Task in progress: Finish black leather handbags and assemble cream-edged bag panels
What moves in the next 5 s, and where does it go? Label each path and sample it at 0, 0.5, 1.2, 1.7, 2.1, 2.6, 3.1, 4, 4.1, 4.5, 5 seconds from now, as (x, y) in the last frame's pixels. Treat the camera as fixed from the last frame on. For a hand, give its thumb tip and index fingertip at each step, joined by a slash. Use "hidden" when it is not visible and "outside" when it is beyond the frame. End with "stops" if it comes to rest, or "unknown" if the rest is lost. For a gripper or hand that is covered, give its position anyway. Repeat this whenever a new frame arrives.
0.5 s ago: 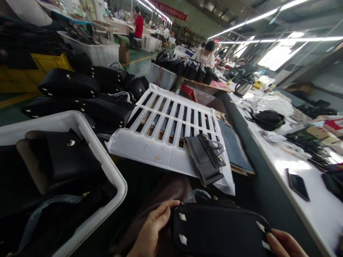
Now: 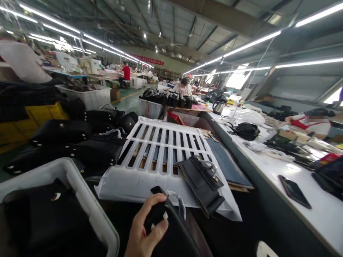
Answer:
black leather handbag with wrapped handles: (170, 230) (196, 231) (202, 243) (205, 241) (206, 239) (204, 237) (199, 234) (206, 238) (207, 241) (209, 247) (205, 237)
left hand: (165, 219)/(163, 201) (192, 236)/(193, 226) (203, 238)/(200, 229) (204, 239)/(202, 230) (207, 242)/(204, 226) (190, 232)/(193, 221) (193, 226)/(198, 226) (198, 230)/(206, 221) (200, 230)/(205, 222) (200, 231)/(209, 225) (198, 225)/(207, 223)

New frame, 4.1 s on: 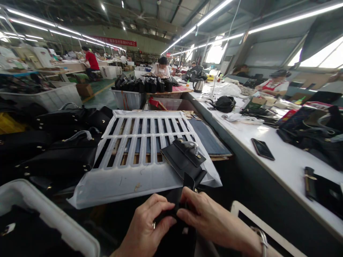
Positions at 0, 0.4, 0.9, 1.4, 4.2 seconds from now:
black leather handbag with wrapped handles: (178, 227) (180, 229) (177, 220) (182, 232) (106, 104)
left hand: (172, 217)/(176, 209) (173, 217)/(180, 210) (171, 212)/(179, 207) (174, 213)/(179, 214) (63, 113)/(75, 117)
right hand: (180, 211)/(183, 212) (184, 213)/(183, 215) (183, 217)/(181, 216) (185, 216)/(182, 224) (127, 110)/(130, 116)

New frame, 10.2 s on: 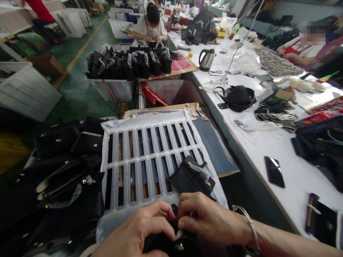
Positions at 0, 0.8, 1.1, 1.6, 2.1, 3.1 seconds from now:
black leather handbag with metal feet: (174, 241) outside outside outside outside outside
left hand: outside/(177, 249) (178, 256)/(180, 248) outside/(181, 251) outside/(182, 252) outside/(181, 256) (182, 255)/(179, 253)
right hand: (179, 225)/(181, 233) (190, 251)/outside (193, 256)/outside (197, 254)/(198, 250) outside/(196, 252) outside/(191, 251)

